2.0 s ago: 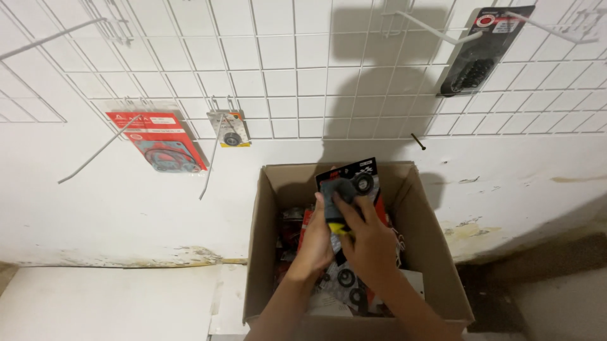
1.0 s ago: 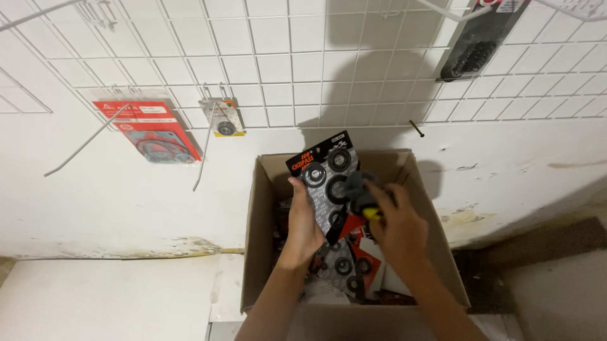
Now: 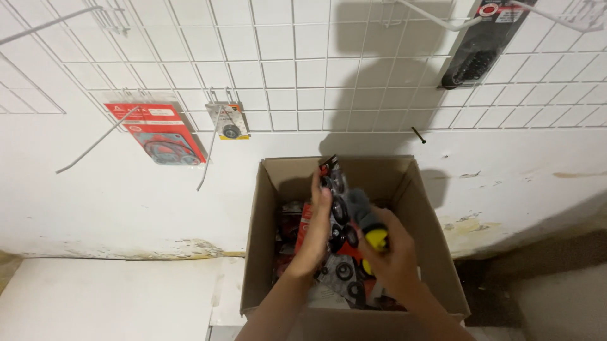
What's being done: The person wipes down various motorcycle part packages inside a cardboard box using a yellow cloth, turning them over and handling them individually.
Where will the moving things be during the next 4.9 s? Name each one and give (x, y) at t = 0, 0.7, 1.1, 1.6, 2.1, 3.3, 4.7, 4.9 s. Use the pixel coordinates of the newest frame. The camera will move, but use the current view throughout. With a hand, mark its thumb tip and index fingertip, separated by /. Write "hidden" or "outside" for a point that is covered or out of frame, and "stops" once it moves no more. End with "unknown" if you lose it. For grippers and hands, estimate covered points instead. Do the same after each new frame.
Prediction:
black and orange oil seal blister pack: (337, 203) (330, 207) (346, 210) (339, 215) (340, 219) (344, 210) (349, 220) (351, 226)
yellow and grey cloth: (367, 221) (324, 208) (346, 196) (358, 187) (360, 189) (332, 213) (341, 210) (366, 197)
left hand: (324, 192)/(318, 168) (301, 189)/(320, 162) (323, 196)/(332, 176) (320, 174)/(325, 169) (313, 197)/(342, 175) (308, 192)/(333, 209) (320, 192)/(347, 186) (328, 196)/(342, 192)
right hand: (358, 240)/(365, 210) (334, 231)/(328, 200) (333, 219)/(350, 183) (362, 209)/(353, 171) (366, 215)/(363, 173) (343, 234)/(328, 206) (349, 234)/(335, 202) (368, 216)/(365, 175)

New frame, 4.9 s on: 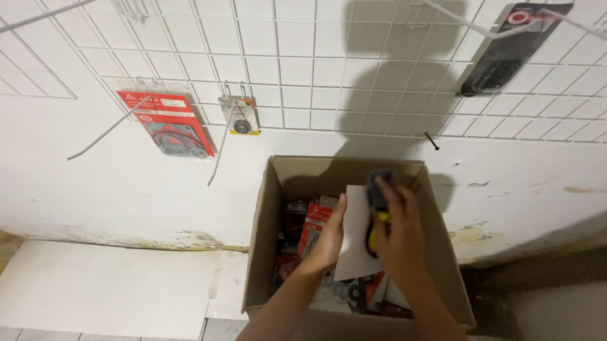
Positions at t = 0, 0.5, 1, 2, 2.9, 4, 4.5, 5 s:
black and orange oil seal blister pack: (362, 231) (357, 219) (356, 226) (364, 227) (362, 228) (351, 207) (337, 203) (340, 204)
yellow and grey cloth: (379, 203) (345, 220) (377, 195) (359, 188) (363, 194) (343, 229) (372, 217) (371, 215)
left hand: (341, 200)/(354, 196) (324, 194)/(340, 217) (328, 200)/(358, 181) (347, 186)/(347, 179) (337, 188)/(361, 199) (324, 195)/(335, 185) (305, 190)/(331, 182) (302, 193)/(327, 182)
right hand: (380, 222)/(380, 181) (355, 249)/(340, 213) (379, 213)/(380, 173) (375, 208)/(350, 178) (376, 209)/(356, 201) (354, 245)/(336, 232) (385, 245)/(371, 212) (383, 242)/(373, 208)

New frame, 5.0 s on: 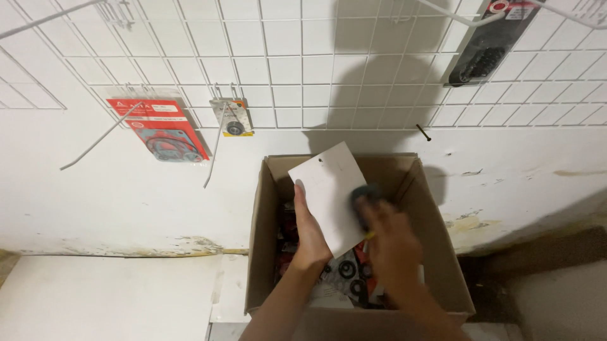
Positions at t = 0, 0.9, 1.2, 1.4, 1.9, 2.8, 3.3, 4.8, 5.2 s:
black and orange oil seal blister pack: (334, 199) (344, 204) (347, 204) (347, 209) (350, 206) (340, 195) (336, 195) (325, 195) (317, 196)
yellow and grey cloth: (365, 208) (334, 202) (331, 198) (371, 176) (329, 195) (331, 226) (330, 232) (364, 222) (362, 225)
left hand: (295, 190)/(321, 178) (305, 192)/(338, 183) (308, 193)/(338, 186) (321, 177)/(322, 181) (308, 185)/(325, 183) (304, 185)/(340, 176) (299, 185)/(338, 179) (280, 192)/(313, 174) (272, 191)/(319, 169)
right hand: (378, 234)/(367, 201) (348, 221)/(329, 196) (344, 218)/(323, 190) (375, 191)/(369, 154) (338, 222)/(324, 186) (345, 250)/(324, 220) (340, 257)/(323, 225) (384, 255)/(362, 219) (381, 257)/(362, 220)

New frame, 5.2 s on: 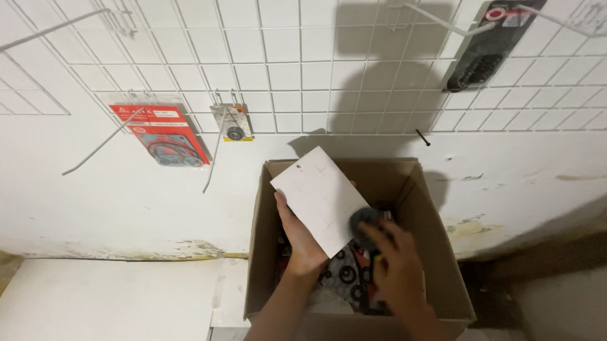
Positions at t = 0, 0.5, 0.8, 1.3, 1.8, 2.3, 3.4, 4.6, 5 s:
black and orange oil seal blister pack: (322, 201) (330, 203) (342, 208) (353, 210) (352, 210) (348, 212) (362, 201) (366, 199) (376, 207)
yellow and grey cloth: (366, 231) (382, 229) (380, 204) (336, 214) (346, 189) (373, 178) (436, 197) (392, 181) (396, 172)
left hand: (277, 195)/(323, 174) (287, 196)/(321, 184) (302, 197)/(330, 185) (320, 192)/(330, 191) (314, 194)/(314, 190) (311, 199)/(339, 184) (340, 197)/(340, 184) (350, 205)/(348, 180) (361, 210)/(367, 189)
right hand: (385, 264)/(366, 226) (396, 262)/(382, 220) (390, 233)/(380, 192) (348, 240)/(330, 209) (355, 216)/(341, 179) (378, 200)/(372, 159) (419, 198)/(447, 184) (394, 198)/(395, 163) (400, 194)/(397, 155)

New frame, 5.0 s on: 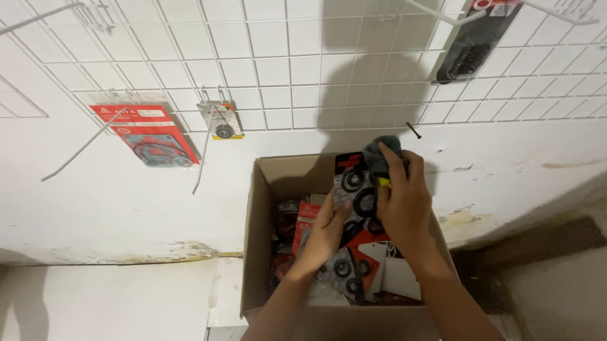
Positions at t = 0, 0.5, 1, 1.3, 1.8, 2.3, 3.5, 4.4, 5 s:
black and orange oil seal blister pack: (364, 199) (360, 198) (334, 181) (334, 181) (330, 179) (334, 178) (362, 192) (349, 193) (352, 195)
yellow and grey cloth: (382, 164) (380, 172) (342, 225) (342, 227) (329, 228) (333, 227) (341, 184) (355, 197) (372, 179)
left hand: (349, 203)/(355, 182) (342, 199)/(346, 178) (308, 189)/(336, 180) (310, 186)/(339, 176) (290, 176)/(325, 175) (294, 172)/(319, 171) (351, 215)/(353, 193) (333, 176)/(328, 180) (326, 185)/(330, 188)
right hand: (388, 185)/(382, 146) (385, 194)/(380, 156) (355, 253)/(343, 215) (352, 253)/(339, 217) (340, 248)/(324, 219) (340, 246)/(328, 218) (345, 205)/(338, 174) (358, 215)/(354, 188) (373, 188)/(378, 164)

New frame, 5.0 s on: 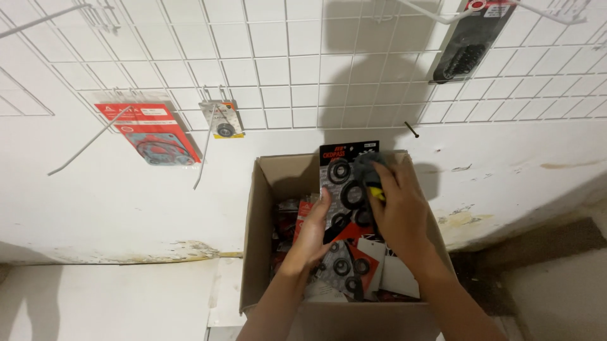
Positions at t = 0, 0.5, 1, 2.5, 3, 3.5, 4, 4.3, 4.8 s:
black and orange oil seal blister pack: (350, 192) (354, 195) (352, 195) (341, 188) (352, 194) (357, 197) (348, 189) (328, 179) (325, 179)
yellow and grey cloth: (370, 176) (377, 203) (359, 216) (371, 217) (352, 193) (381, 188) (336, 187) (325, 217) (330, 214)
left hand: (324, 182)/(329, 186) (327, 182)/(330, 187) (323, 192)/(346, 190) (313, 187)/(328, 183) (330, 186)/(332, 181) (335, 191)/(337, 178) (320, 176)/(340, 182) (284, 184)/(331, 176) (297, 185)/(329, 183)
right hand: (371, 185)/(376, 161) (369, 198)/(374, 183) (353, 226)/(358, 204) (365, 217)/(367, 197) (346, 199)/(348, 170) (373, 178)/(376, 163) (333, 192)/(335, 161) (326, 239)/(325, 207) (333, 234)/(328, 204)

